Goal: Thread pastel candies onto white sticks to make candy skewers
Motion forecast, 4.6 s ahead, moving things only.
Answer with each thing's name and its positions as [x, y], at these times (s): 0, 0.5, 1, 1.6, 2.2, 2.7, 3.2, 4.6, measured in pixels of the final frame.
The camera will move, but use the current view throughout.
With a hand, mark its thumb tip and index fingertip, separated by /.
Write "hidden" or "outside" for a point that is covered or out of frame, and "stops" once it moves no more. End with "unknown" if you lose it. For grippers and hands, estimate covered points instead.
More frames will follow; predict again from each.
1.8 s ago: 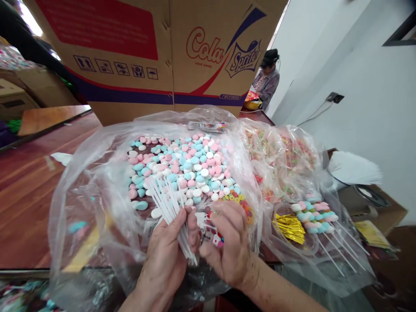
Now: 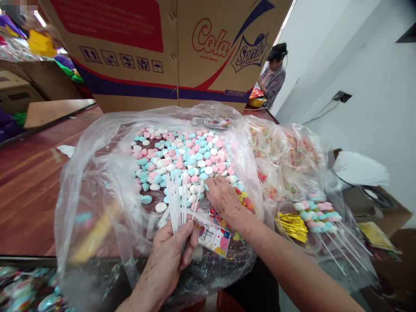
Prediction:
bundle of white sticks: [177, 205] [190, 206] [194, 205] [197, 205] [198, 202] [198, 202] [181, 202] [184, 203]
white skewer stick: [196, 204] [206, 207] [207, 208] [209, 208] [208, 206] [208, 206] [196, 206] [201, 206]
left hand: [198, 218]/[194, 232] [201, 224]/[198, 239] [203, 227]/[197, 241] [204, 226]/[199, 240] [201, 221]/[202, 226] [200, 222]/[199, 233] [191, 220]/[189, 231] [194, 223]/[191, 240]
right hand: [208, 189]/[204, 189] [222, 185]/[217, 180] [223, 186]/[215, 181] [223, 186]/[216, 181] [220, 193]/[211, 191] [223, 188]/[219, 190] [229, 183]/[221, 181] [214, 198]/[207, 195]

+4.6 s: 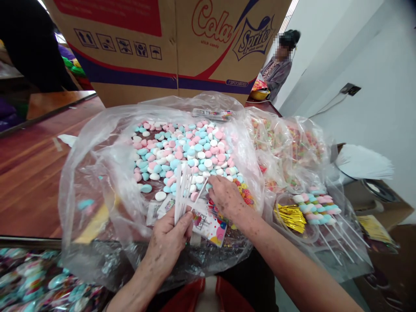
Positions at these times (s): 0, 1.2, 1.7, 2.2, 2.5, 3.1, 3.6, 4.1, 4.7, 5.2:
bundle of white sticks: [182, 192] [193, 194] [194, 194] [183, 191] [175, 189] [170, 194] [193, 201] [195, 198] [185, 200] [161, 198]
white skewer stick: [199, 195] [204, 196] [204, 198] [195, 198] [189, 198] [185, 197] [203, 202] [204, 201] [201, 198] [183, 195]
blue and white candy pair: hidden [215, 180] [212, 182] [204, 191] [189, 195] [186, 195] [200, 207] [202, 205] [198, 205] [182, 199]
red gummy ring: hidden hidden hidden hidden hidden hidden [213, 181] [209, 190] [202, 196] [184, 190]
left hand: [191, 211]/[188, 227] [195, 213]/[189, 231] [199, 215]/[200, 215] unknown
right hand: [212, 189]/[206, 186] [216, 185]/[211, 175] [215, 186]/[206, 177] [206, 198]/[198, 188] [213, 194]/[210, 187] [207, 198]/[202, 200] [219, 184]/[219, 182] [211, 196]/[207, 192] [236, 171]/[230, 170] [236, 173]/[230, 170]

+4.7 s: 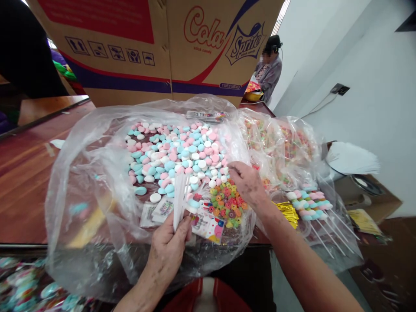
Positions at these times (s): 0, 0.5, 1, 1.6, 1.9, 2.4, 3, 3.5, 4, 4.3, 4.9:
bundle of white sticks: [180, 201] [155, 199] [147, 199] [153, 198] [155, 198] [158, 198] [181, 198] [190, 198] [190, 197] [189, 200] [178, 198]
white skewer stick: [196, 198] [177, 196] [170, 195] [174, 196] [177, 196] [178, 197] [192, 201] [199, 201] [198, 200] [198, 200] [190, 202]
blue and white candy pair: [193, 205] [176, 200] [169, 199] [174, 199] [175, 200] [177, 200] [189, 205] [196, 205] [195, 204] [195, 204] [188, 207]
red gummy ring: [197, 197] [178, 191] [171, 190] [176, 190] [179, 190] [180, 192] [193, 197] [200, 198] [199, 198] [198, 198] [193, 199]
pink and white candy pair: hidden hidden hidden hidden [208, 196] [208, 198] [212, 184] [212, 180] [207, 185] [203, 188] [194, 195]
left hand: [189, 217]/[190, 222] [179, 212]/[176, 217] [171, 212]/[168, 223] [174, 213]/[172, 219] [176, 213]/[173, 220] [177, 212]/[175, 215] [184, 218]/[184, 228] [191, 215]/[191, 225] [191, 215]/[192, 223] [191, 217]/[193, 221] [187, 215]/[186, 223]
right hand: [230, 171]/[224, 170] [231, 173]/[225, 170] [187, 198]/[185, 190] [215, 183]/[208, 180] [209, 194]/[205, 196] [211, 201]/[208, 203] [209, 185]/[208, 179] [211, 181]/[213, 175] [207, 187]/[202, 179] [208, 191]/[199, 182] [199, 203]/[191, 188]

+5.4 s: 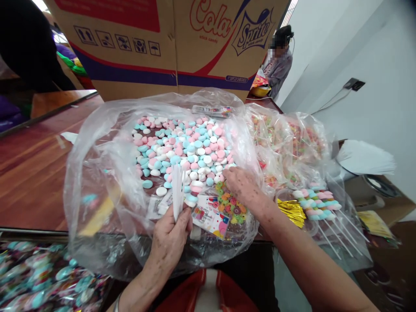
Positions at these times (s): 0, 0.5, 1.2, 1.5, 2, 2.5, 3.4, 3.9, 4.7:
bundle of white sticks: [178, 192] [178, 193] [180, 192] [179, 192] [181, 192] [190, 193] [194, 193] [196, 193] [177, 194]
white skewer stick: [194, 194] [193, 194] [195, 194] [195, 194] [195, 193] [202, 196] [205, 198] [206, 204] [195, 193]
blue and white candy pair: [191, 200] [191, 201] [192, 200] [192, 200] [192, 200] [198, 202] [200, 204] [200, 207] [191, 202]
pink and white candy pair: [196, 186] [196, 187] [198, 186] [198, 186] [198, 186] [206, 190] [210, 193] [209, 201] [196, 189]
yellow-green gummy ring: hidden hidden hidden hidden hidden [215, 177] [216, 184] [209, 183] [200, 181]
left hand: [190, 207]/[189, 218] [190, 208]/[189, 215] [189, 209]/[190, 214] [190, 209]/[190, 214] [191, 208]/[190, 213] [194, 210]/[195, 220] [196, 212]/[198, 216] [198, 211]/[195, 224] [192, 207]/[189, 221]
right hand: [229, 183]/[225, 181] [229, 179]/[225, 177] [227, 176]/[221, 174] [219, 184]/[212, 184] [219, 183]/[213, 180] [217, 178]/[218, 176] [218, 188]/[214, 179] [214, 201]/[205, 199] [222, 177]/[222, 178]

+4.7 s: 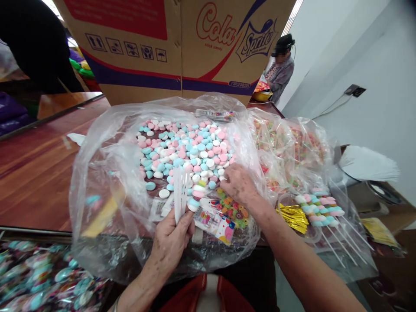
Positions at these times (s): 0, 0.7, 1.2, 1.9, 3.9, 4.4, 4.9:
bundle of white sticks: [180, 196] [181, 194] [194, 195] [193, 195] hidden [203, 191] [200, 196]
white skewer stick: [197, 196] [198, 195] [206, 199] [204, 199] [341, 209] [327, 200] [320, 207]
pink and white candy pair: [199, 192] [199, 191] [209, 194] [205, 195] hidden hidden hidden
yellow-green gummy ring: [202, 184] [203, 184] [213, 188] [209, 188] hidden hidden hidden
right hand: [224, 180]/[224, 181] [214, 186]/[206, 182] [221, 180]/[220, 174] [214, 190]/[204, 182] [321, 200]/[313, 202] [316, 202]/[311, 199] [323, 194]/[314, 191]

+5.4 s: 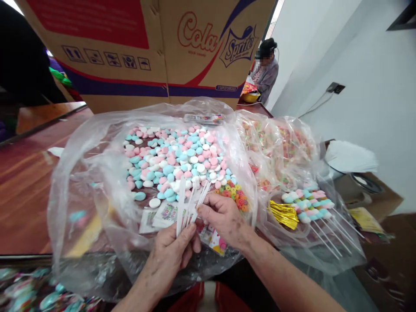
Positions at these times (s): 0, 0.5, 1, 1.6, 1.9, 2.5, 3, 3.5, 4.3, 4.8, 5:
bundle of white sticks: [187, 208] [168, 205] [169, 202] [172, 203] [173, 202] [177, 203] [176, 204] [180, 203] [188, 202] stops
white skewer stick: [202, 199] [193, 201] [188, 199] [192, 199] [193, 198] [196, 199] [195, 199] [199, 199] [201, 203] stops
left hand: [196, 221]/[197, 247] [186, 213]/[189, 228] [184, 213]/[183, 218] [188, 215]/[186, 220] [189, 215]/[187, 222] [190, 217]/[189, 224] [190, 216]/[189, 227] [191, 217]/[191, 229] [195, 218]/[193, 233] [196, 216]/[194, 228] [194, 218]/[194, 226]
right hand: [199, 208]/[200, 214] [192, 204]/[197, 214] [221, 183]/[216, 179] [222, 186]/[216, 185] [222, 184]/[217, 179] [214, 184]/[211, 185] [211, 189]/[206, 188] [212, 185]/[209, 181] [212, 184]/[207, 176] [209, 185]/[201, 178] [207, 187]/[200, 179]

